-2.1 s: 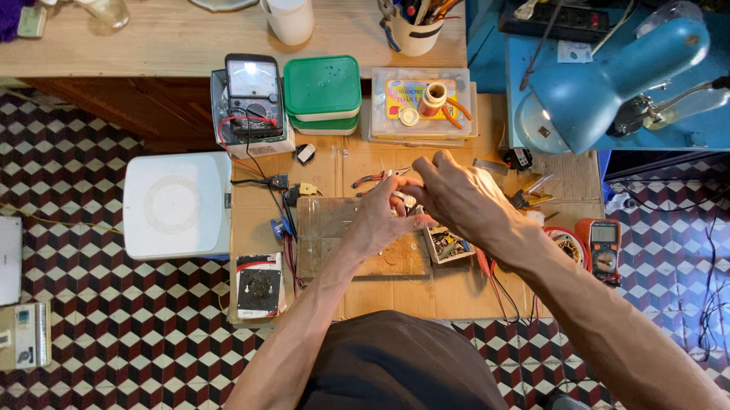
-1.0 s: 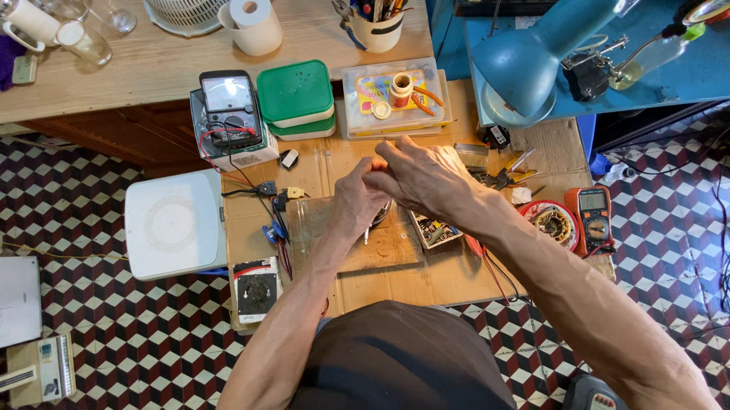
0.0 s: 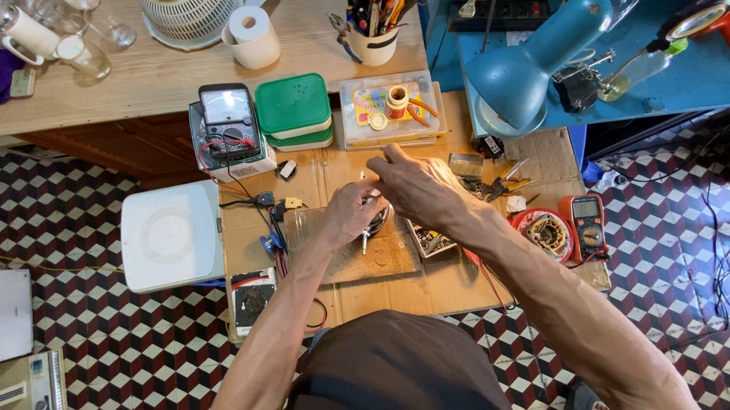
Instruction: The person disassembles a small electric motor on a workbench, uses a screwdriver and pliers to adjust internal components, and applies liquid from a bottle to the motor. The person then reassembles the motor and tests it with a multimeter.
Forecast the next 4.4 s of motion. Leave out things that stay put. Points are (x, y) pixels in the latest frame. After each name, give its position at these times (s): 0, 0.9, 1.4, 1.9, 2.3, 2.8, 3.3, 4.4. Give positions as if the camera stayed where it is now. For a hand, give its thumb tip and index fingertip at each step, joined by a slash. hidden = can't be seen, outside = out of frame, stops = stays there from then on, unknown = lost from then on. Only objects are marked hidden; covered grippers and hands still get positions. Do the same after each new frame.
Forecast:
purple-handled screwdriver: (380, 188) (382, 183) (381, 186) (382, 187) (384, 189) (382, 190) (391, 190) (385, 202)
left hand: (391, 201)/(389, 183) (392, 202)/(385, 190) (389, 204)/(383, 187) (393, 206)/(386, 190) (395, 206)/(388, 182) (391, 211)/(384, 181) (383, 229)/(346, 177) (382, 231)/(355, 188)
right hand: (374, 187)/(382, 167) (372, 191)/(376, 167) (371, 193)/(387, 173) (371, 189)/(373, 164) (377, 189)/(387, 182) (381, 200)/(376, 181) (384, 191)/(407, 180) (388, 205)/(400, 190)

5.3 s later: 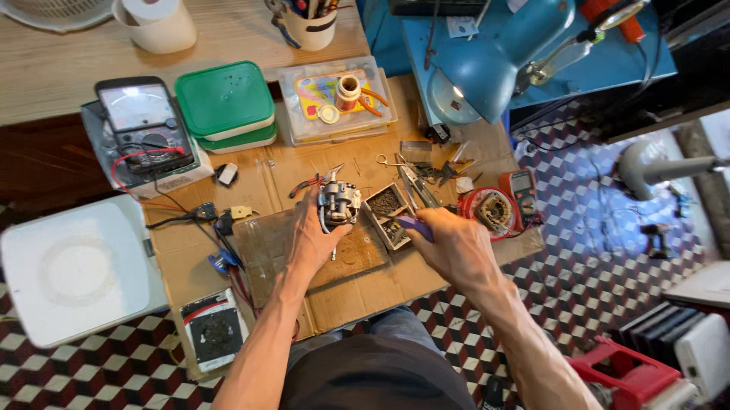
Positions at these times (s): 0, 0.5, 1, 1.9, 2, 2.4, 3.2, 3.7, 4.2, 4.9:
purple-handled screwdriver: (411, 224) (420, 216) (387, 225) (371, 239) stops
round red patterned tin lid: (488, 213) (488, 213) (488, 213) (488, 213) (488, 213) (488, 217) (487, 223) (489, 227) (485, 233) (463, 199)
small motor stator with copper coils: (494, 211) (494, 211) (498, 206) (498, 149) stops
left hand: (349, 225)/(315, 183) (385, 235)/(359, 207) (403, 251)/(376, 225) (380, 285)/(345, 273) (389, 276)/(356, 263) (441, 266)/(423, 243) (509, 258)/(487, 201) (513, 255)/(494, 198) (511, 261)/(491, 202) (479, 225)/(461, 169)
right hand: (402, 231)/(415, 223) (418, 225)/(421, 214) (480, 218)/(502, 188) (485, 190)/(491, 176) (478, 215)/(495, 193) (477, 217)/(502, 197) (493, 194)/(491, 200) (527, 252)/(512, 250) (512, 265)/(484, 257) (509, 262)/(493, 266)

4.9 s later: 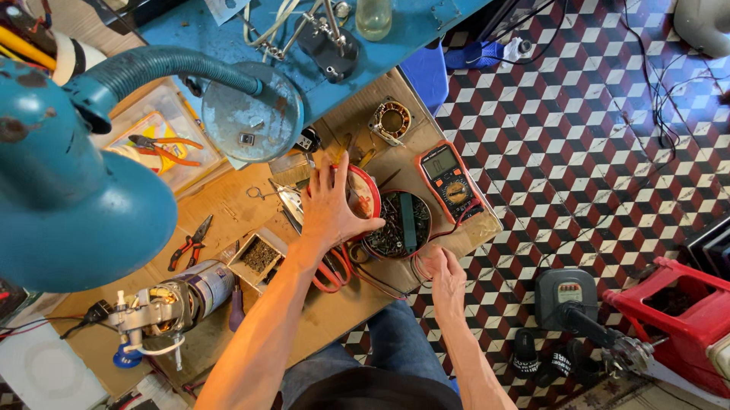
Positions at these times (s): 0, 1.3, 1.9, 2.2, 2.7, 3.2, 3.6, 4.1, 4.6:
round red patterned tin lid: (354, 196) (324, 195) stops
left hand: (377, 226)/(340, 158) (332, 328)/(320, 308) (327, 329)/(314, 310) (327, 327)/(314, 308) (329, 329)/(316, 310) (330, 326)/(318, 307) stops
right hand: (440, 250)/(432, 248) (389, 215)/(387, 203) (403, 205)/(412, 200) (391, 213)/(390, 202) (400, 210)/(398, 195) (414, 208)/(416, 196) (409, 195)/(408, 187) (395, 189)/(397, 182) (395, 191)/(397, 183)

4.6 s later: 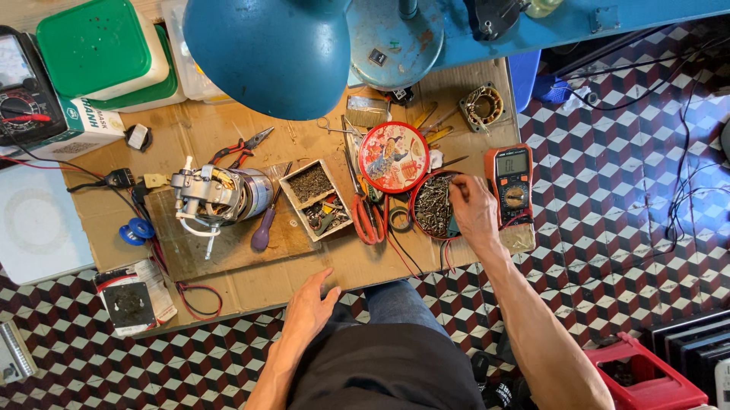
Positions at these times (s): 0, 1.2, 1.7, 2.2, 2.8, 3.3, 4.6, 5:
purple-handled screwdriver: (268, 220) (268, 220) (268, 220) (300, 216) (355, 299) (280, 287) (242, 285) (213, 229)
small metal screw: hidden (374, 196) (287, 238) (189, 249) (193, 239) (172, 249) (144, 280) (109, 237)
left hand: (336, 291)/(328, 269) (334, 251)/(332, 235) (280, 247)/(292, 233) (186, 261)/(197, 239) (190, 251)/(199, 230) (157, 264)/(176, 250) (130, 280)/(146, 273) (92, 246)/(115, 228)
right hand: (451, 186)/(455, 179) (379, 199)/(380, 190) (289, 249)/(288, 239) (287, 222)/(311, 209) (362, 313)/(374, 297) (288, 297)/(297, 278) (249, 304)/(258, 278) (187, 217)/(206, 209)

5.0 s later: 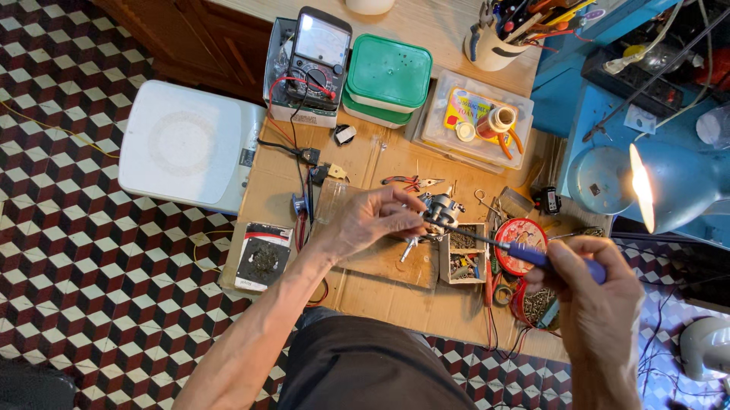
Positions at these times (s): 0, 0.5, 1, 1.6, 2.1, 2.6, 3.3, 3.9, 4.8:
purple-handled screwdriver: (525, 254) (515, 179) (477, 167) (479, 170) (478, 172) (469, 175) (469, 166) (480, 165) (471, 176)
small metal screw: (424, 221) (437, 189) (437, 193) (436, 194) (434, 196) hidden hidden hidden hidden
left hand: (413, 222)/(421, 215) (437, 196)/(437, 187) (437, 197)/(439, 189) (435, 197)/(439, 191) (432, 197)/(439, 193) (429, 194)/(442, 191) (429, 194)/(441, 193) (425, 195)/(443, 193) (438, 187)/(450, 182)
right hand: (560, 246)/(559, 245) (524, 161)/(540, 161) (480, 144)/(493, 143) (481, 147)/(494, 152) (480, 163)/(500, 152) (465, 176)/(481, 164) (461, 157)/(486, 138) (461, 155)/(492, 135) (470, 163)/(490, 168)

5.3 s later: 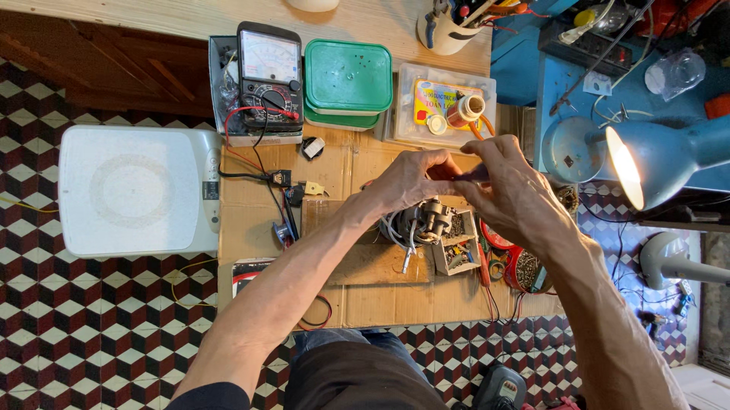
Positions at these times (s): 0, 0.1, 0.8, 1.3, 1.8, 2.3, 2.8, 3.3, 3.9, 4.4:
left hand: (462, 194)/(458, 177) (457, 197)/(461, 173) (464, 192)/(465, 164) (467, 190)/(466, 170) (463, 191)/(466, 166) (464, 187)/(463, 167) (463, 192)/(459, 164) (469, 191)/(465, 173) (464, 190)/(465, 171) (468, 198)/(466, 161)
right hand: (447, 179)/(458, 148) (455, 179)/(463, 157) (461, 167)/(479, 161) (460, 170)/(473, 150) (461, 168)/(476, 156) (455, 160)/(468, 139) (467, 163)/(485, 150) (451, 168)/(468, 141) (455, 179)/(467, 148) (463, 173)/(492, 175)

